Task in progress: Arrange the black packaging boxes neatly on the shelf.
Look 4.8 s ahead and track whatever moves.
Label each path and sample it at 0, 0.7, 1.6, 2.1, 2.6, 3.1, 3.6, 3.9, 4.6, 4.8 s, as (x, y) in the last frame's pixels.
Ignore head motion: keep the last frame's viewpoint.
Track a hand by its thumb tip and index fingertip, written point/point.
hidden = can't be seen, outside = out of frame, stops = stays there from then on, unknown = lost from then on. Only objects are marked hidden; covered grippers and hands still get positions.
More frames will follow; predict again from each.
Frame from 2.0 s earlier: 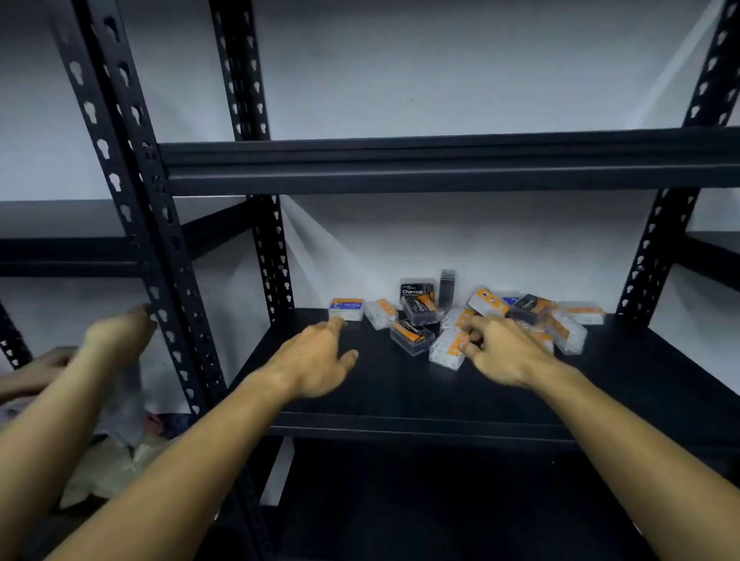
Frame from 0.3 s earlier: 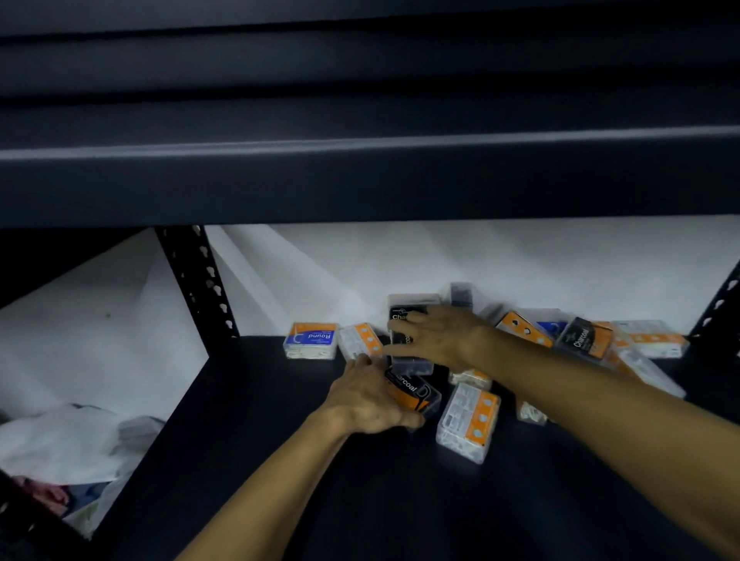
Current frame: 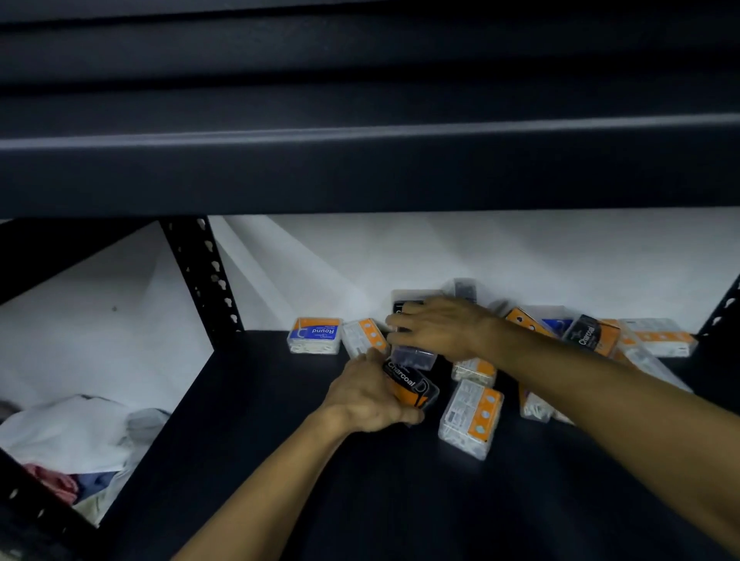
black Charcoal floss pick box: (410, 384) (320, 381) (257, 414) (255, 442) stops
black Charcoal floss pick box: (413, 347) (398, 367) (365, 406) (334, 436) (329, 445) stops
left hand: (428, 422)/(392, 364) (317, 390)/(302, 370) (250, 439)/(251, 398) (237, 456)/(252, 422) (259, 460)/(273, 412) (259, 459)/(267, 421) (258, 463)/(268, 424) (257, 462)/(269, 421) (300, 352)/(288, 349) (312, 340)/(295, 326)
right hand: (431, 348)/(388, 335) (403, 400)/(374, 325) (352, 433)/(343, 362) (322, 449)/(316, 388) (316, 474)/(317, 389) (325, 465)/(324, 414) (324, 468)/(322, 416) (324, 468)/(320, 417) (329, 466)/(338, 384) (348, 396)/(358, 372)

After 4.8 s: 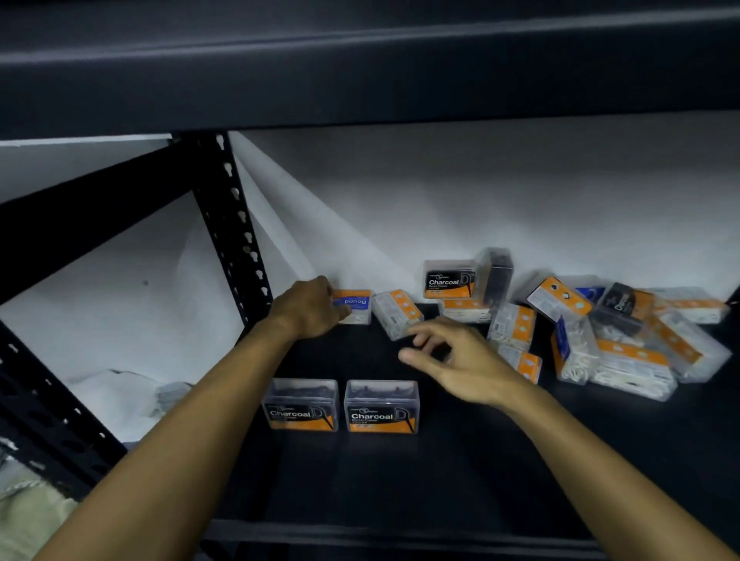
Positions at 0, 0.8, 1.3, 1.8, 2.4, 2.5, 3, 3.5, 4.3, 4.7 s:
blue Round floss pick box: (350, 307) (341, 327) (347, 317) (351, 307) (368, 301) (376, 294) (479, 329) (515, 423) (523, 420) (530, 414)
purple-blue Smooth floss pick box: (398, 313) (389, 305) (407, 321) (424, 319) (445, 309) (454, 308) (594, 336) (681, 414) (709, 428) (727, 426)
left hand: (351, 308)/(330, 295) (360, 345)/(334, 320) (364, 332)/(350, 303) (382, 305)/(347, 282) (362, 282)/(356, 288) (368, 281)/(363, 286) (457, 327)/(451, 309) (478, 424)/(498, 393) (554, 437)/(514, 375) (556, 437)/(518, 382)
right hand: (399, 356)/(402, 336) (383, 326)/(394, 298) (401, 319)/(392, 295) (423, 289)/(405, 308) (428, 295)/(430, 288) (446, 292)/(448, 278) (591, 314)/(590, 309) (671, 415)/(667, 360) (695, 432)/(690, 386) (711, 427)/(699, 385)

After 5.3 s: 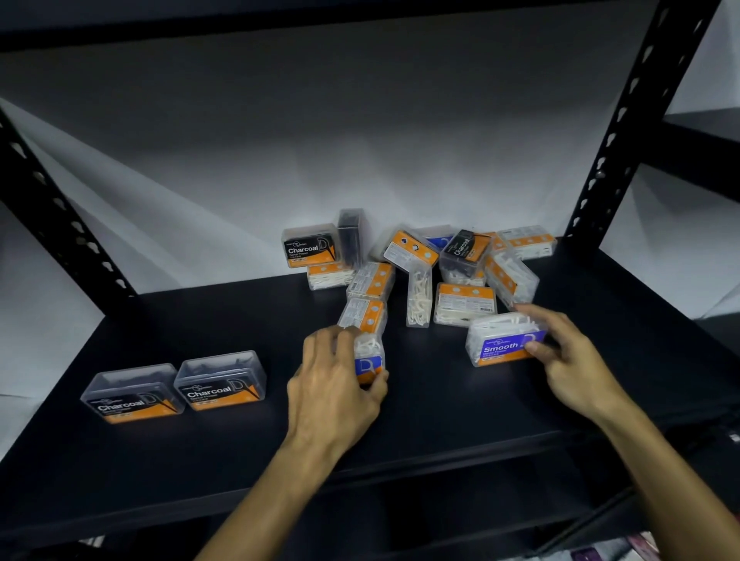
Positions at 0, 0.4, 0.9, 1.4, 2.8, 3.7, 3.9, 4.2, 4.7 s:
purple-blue Smooth floss pick box: (505, 339) (506, 338) (474, 336) stops
black Charcoal floss pick box: (311, 246) (311, 246) (311, 246) (320, 245) (203, 266) (143, 302) (153, 317) (164, 340) (165, 346)
black Charcoal floss pick box: (351, 237) (351, 237) (351, 237) (352, 236) (290, 250) (252, 271) (243, 273) (247, 300) (240, 329)
left hand: (386, 373)/(355, 330) (383, 381)/(351, 336) (321, 251)/(298, 233) (310, 250)/(305, 219) (191, 266)/(189, 258) (122, 305)/(116, 291) (130, 321)/(144, 300) (137, 339)/(167, 321) (146, 350)/(170, 327)
right hand: (529, 344)/(512, 307) (525, 348)/(516, 298) (474, 294)/(466, 249) (364, 241)/(363, 210) (275, 284)/(274, 222) (221, 252)/(239, 226) (229, 275)/(228, 240) (240, 302)/(237, 277) (236, 342)/(231, 309)

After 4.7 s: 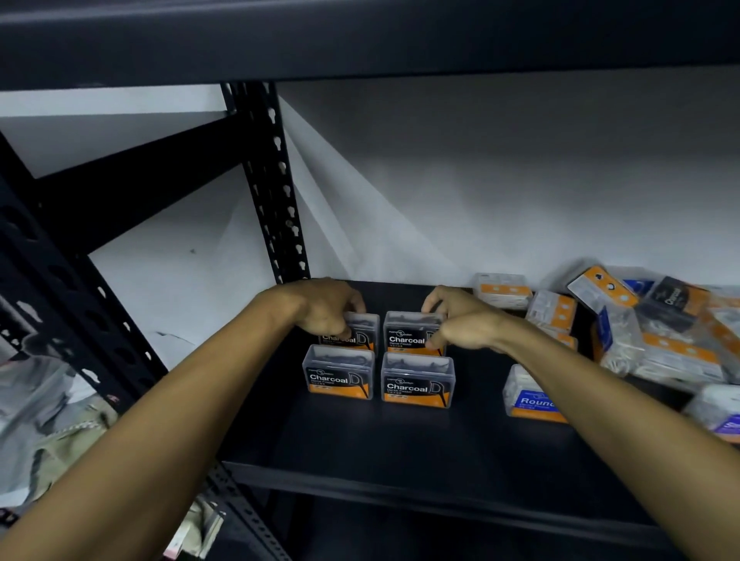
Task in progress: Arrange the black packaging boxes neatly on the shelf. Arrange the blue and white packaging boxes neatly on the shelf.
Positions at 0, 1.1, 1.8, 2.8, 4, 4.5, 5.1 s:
black Charcoal floss pick box: (350, 332) (350, 335) (356, 334) (413, 325) stops
black Charcoal floss pick box: (414, 332) (414, 338) (416, 338) hidden (452, 337) stops
blue Round floss pick box: (502, 290) (502, 290) (502, 290) (510, 291) (465, 262) (457, 259) (496, 269)
blue Round floss pick box: (550, 310) (550, 310) (550, 310) (550, 315) (533, 289) (547, 270) (614, 297)
left hand: (350, 334)/(364, 316) (350, 335)/(361, 323) (351, 337)/(363, 321) (505, 305)/(502, 269) (454, 254)/(460, 263) (446, 239)/(457, 261) (509, 248)/(489, 260)
right hand: (424, 345)/(420, 312) (417, 348)/(412, 333) (417, 348)/(411, 329) (570, 317)/(541, 298) (553, 310)/(523, 268) (562, 245)/(538, 271) (606, 291)/(616, 292)

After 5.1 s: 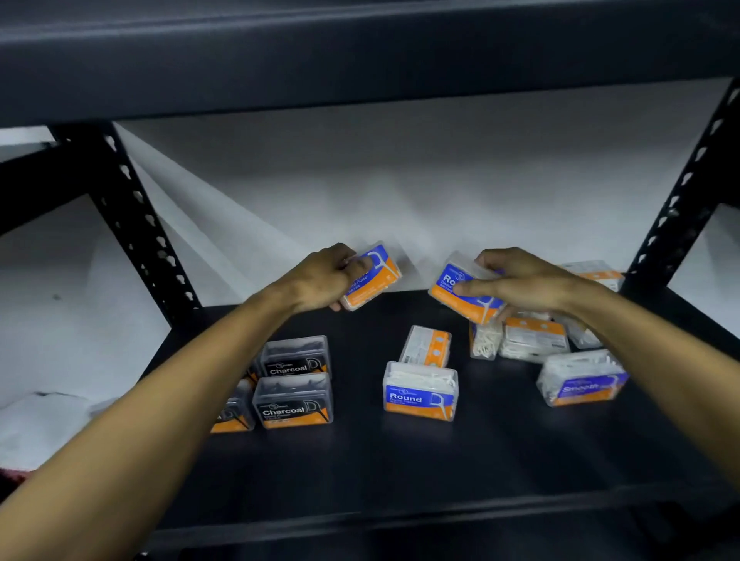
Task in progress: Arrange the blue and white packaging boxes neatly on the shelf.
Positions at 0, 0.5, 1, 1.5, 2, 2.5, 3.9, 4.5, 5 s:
blue Round floss pick box: (369, 276) (390, 303) (390, 314) (375, 307) (371, 310) (356, 305) (409, 349) (404, 353) (400, 354)
blue Round floss pick box: (467, 290) (499, 373) (492, 385) stops
purple-blue Smooth floss pick box: (425, 347) (425, 347) (425, 347) (425, 347) (425, 347) (422, 355) (420, 313) (419, 317) (500, 251)
left hand: (370, 256)/(359, 269) (394, 292)/(381, 278) (394, 306)/(381, 288) (379, 299)/(365, 281) (374, 301)/(361, 287) (360, 296)/(346, 279) (418, 354)/(415, 339) (412, 359)/(412, 339) (447, 313)/(445, 297)
right hand: (453, 287)/(467, 285) (501, 380)/(487, 352) (491, 399)/(480, 361) (422, 396)/(406, 363) (422, 383)/(401, 346) (431, 338)/(404, 327) (413, 321)/(406, 297) (419, 324)/(404, 301) (501, 253)/(494, 224)

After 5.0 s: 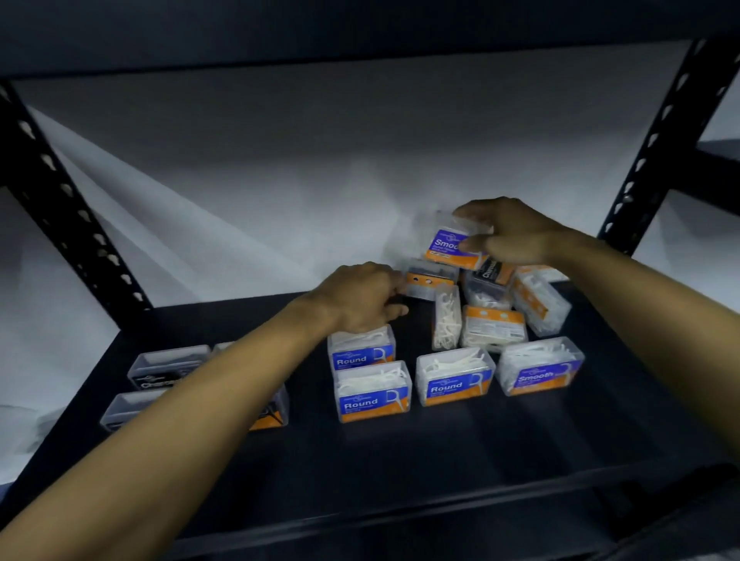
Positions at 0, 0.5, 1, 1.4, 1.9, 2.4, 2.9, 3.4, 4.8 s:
purple-blue Smooth floss pick box: (458, 241) (544, 270) (510, 266) (530, 266) (619, 318) (610, 350) (609, 349) stops
blue Round floss pick box: (446, 318) (461, 324) (443, 284) (442, 302) (452, 329) (439, 337) (442, 335) (440, 334) (431, 338)
left hand: (405, 306)/(405, 289) (434, 313)/(470, 303) (425, 273)/(414, 280) (438, 299)/(428, 283) (447, 328)/(436, 311) (442, 340)/(428, 323) (450, 340)/(436, 323) (457, 338)/(440, 322) (426, 287)/(425, 271)
right hand: (458, 243)/(452, 213) (551, 274)/(540, 245) (513, 270)/(502, 249) (537, 271)/(522, 243) (632, 325)/(603, 297) (622, 354)/(591, 330) (622, 352)/(589, 333) (620, 352)/(586, 315) unknown

